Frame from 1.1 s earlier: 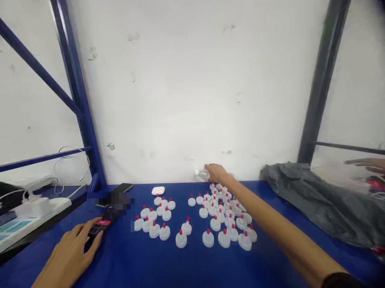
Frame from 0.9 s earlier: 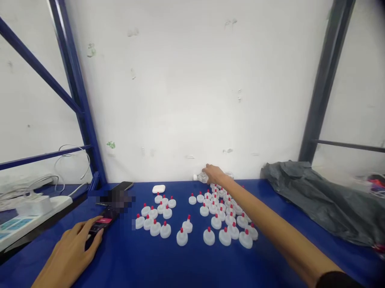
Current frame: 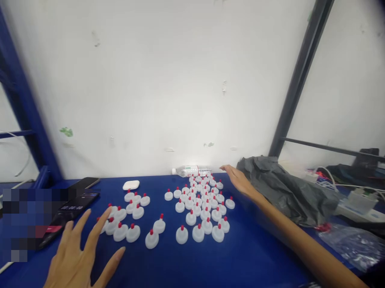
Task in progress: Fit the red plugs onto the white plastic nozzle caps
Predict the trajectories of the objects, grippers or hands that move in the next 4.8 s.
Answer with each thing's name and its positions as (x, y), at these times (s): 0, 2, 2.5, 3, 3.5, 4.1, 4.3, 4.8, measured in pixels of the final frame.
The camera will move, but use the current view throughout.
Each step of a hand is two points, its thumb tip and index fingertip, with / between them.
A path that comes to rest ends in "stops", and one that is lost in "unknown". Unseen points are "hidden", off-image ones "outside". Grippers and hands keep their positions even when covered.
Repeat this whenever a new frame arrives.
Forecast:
white plastic nozzle cap: (159, 226) (159, 226) (159, 226) (159, 226) (170, 197) (179, 198) (180, 199) (206, 170)
small red plug: (162, 216) (162, 216) (162, 216) (162, 216) (170, 187) (174, 199) hidden hidden
right hand: (227, 167)/(220, 170) (214, 195)/(209, 186) (233, 171)/(226, 171) (229, 175)/(222, 178) (208, 177)/(203, 175) (178, 203)/(172, 190) (177, 207)/(173, 194) (202, 174)/(198, 169)

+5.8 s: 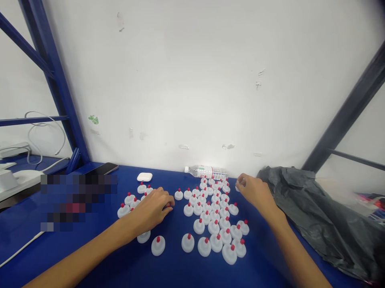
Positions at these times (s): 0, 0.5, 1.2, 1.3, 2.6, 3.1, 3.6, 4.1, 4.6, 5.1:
white plastic nozzle cap: (239, 186) (233, 198) stops
white plastic nozzle cap: (144, 236) (144, 236) (158, 219) (168, 206) (234, 182) (238, 175) (242, 182) (239, 192) (238, 197) (238, 197)
left hand: (170, 207)/(171, 211) (172, 193)/(167, 205) (161, 211)/(143, 220) (166, 203)/(152, 215) (174, 202)/(171, 212) (165, 201)/(170, 201) (162, 203)/(165, 208) (164, 204)/(165, 210) (160, 205)/(168, 203) (167, 200)/(173, 201)
right hand: (239, 184)/(239, 184) (232, 186)/(234, 190) (223, 176)/(221, 182) (218, 179)/(216, 181) (227, 177)/(224, 169) (237, 175)/(239, 174) (242, 185)/(240, 181) (237, 191)/(239, 192) (233, 184)/(234, 192) (232, 205)/(234, 206)

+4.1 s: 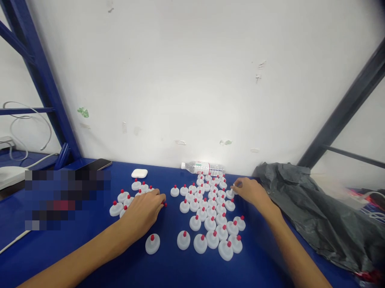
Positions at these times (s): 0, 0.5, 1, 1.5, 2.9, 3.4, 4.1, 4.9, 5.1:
white plastic nozzle cap: (230, 206) (230, 206) (231, 201) (209, 185) (186, 206) (184, 202) (187, 202) (226, 184) (236, 194)
small red plug: hidden hidden (232, 197) (203, 185) hidden hidden hidden hidden hidden
left hand: (159, 201)/(161, 207) (155, 202)/(163, 200) (163, 197)/(168, 198) (175, 201)/(178, 197) (181, 205)/(171, 223) (182, 197)/(174, 220) (179, 204)/(172, 215) (173, 207)/(175, 211) (170, 210)/(176, 211)
right hand: (234, 187)/(235, 188) (230, 180)/(231, 188) (229, 201)/(230, 202) (204, 189)/(202, 180) (185, 206)/(182, 204) (189, 200)/(183, 196) (186, 209)/(181, 195) (227, 181)/(228, 183) (235, 192)/(236, 194)

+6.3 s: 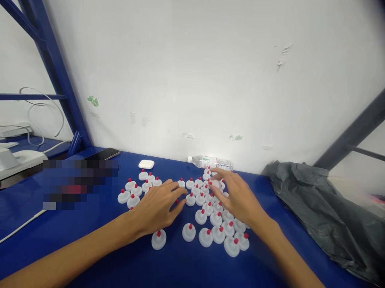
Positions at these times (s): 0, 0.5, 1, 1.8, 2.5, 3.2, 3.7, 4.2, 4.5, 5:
white plastic nozzle cap: (215, 185) (197, 202) (195, 197) (234, 179) hidden hidden hidden hidden hidden hidden
white plastic nozzle cap: hidden hidden hidden hidden hidden hidden (209, 184) (192, 204) (191, 201) (236, 171)
small red plug: (211, 182) (188, 199) hidden hidden hidden hidden hidden hidden hidden hidden
left hand: (184, 200)/(186, 197) (188, 202)/(187, 203) (187, 199)/(180, 211) (179, 198)/(179, 204) (175, 199)/(176, 203) (175, 201)/(176, 205) (183, 198)/(185, 198) (184, 200)/(182, 209) (185, 192)/(175, 207) (176, 191)/(176, 196)
right hand: (213, 187)/(209, 173) (191, 211)/(188, 186) (193, 205)/(187, 185) (232, 177)/(232, 177) (231, 179)/(232, 184) (229, 175)/(228, 177) (209, 190)/(205, 183) (194, 208)/(189, 207) (199, 204)/(191, 204) (238, 171)/(233, 168)

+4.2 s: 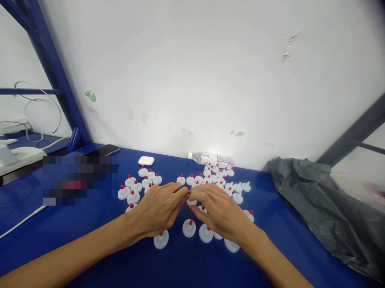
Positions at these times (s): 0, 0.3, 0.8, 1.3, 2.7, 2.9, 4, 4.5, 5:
white plastic nozzle cap: (192, 200) (191, 197) (237, 168) hidden hidden hidden hidden hidden hidden
white plastic nozzle cap: hidden hidden hidden hidden (224, 175) (211, 183) (231, 166) hidden hidden
left hand: (183, 196)/(182, 205) (185, 188)/(174, 204) (176, 187)/(176, 192) (167, 186)/(169, 190) (179, 188)/(180, 191) (187, 196)/(185, 192) (176, 184)/(167, 200) (166, 181)/(170, 182) (156, 186)/(164, 190)
right hand: (194, 205)/(189, 203) (199, 200)/(191, 200) (239, 168)/(234, 164) (233, 174)/(231, 180) (221, 175)/(220, 172) (211, 185)/(207, 184) (230, 171)/(227, 165) (230, 175)/(225, 173) (227, 178)/(222, 176)

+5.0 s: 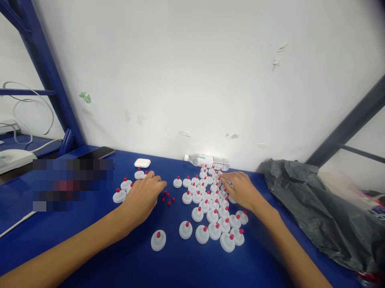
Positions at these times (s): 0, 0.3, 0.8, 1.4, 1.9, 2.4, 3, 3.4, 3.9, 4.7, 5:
white plastic nozzle cap: hidden hidden hidden hidden hidden hidden (226, 171) (191, 199) (186, 197) (234, 178) hidden
left hand: (152, 189)/(161, 193) (155, 189)/(161, 193) (155, 190)/(160, 196) (156, 190)/(160, 196) (156, 190)/(160, 196) (157, 191)/(159, 197) (153, 189)/(164, 187) (184, 197)/(180, 193) (182, 194)/(173, 209) (167, 183)/(171, 182) (162, 185)/(168, 188)
right hand: (223, 180)/(218, 177) (223, 179)/(218, 178) (223, 179)/(218, 178) (223, 179)/(217, 177) (222, 180)/(215, 177) (224, 176)/(218, 174) (223, 171)/(219, 166) (193, 202)/(186, 196) (189, 204)/(180, 201) (235, 173)/(233, 178) (237, 170)/(234, 174)

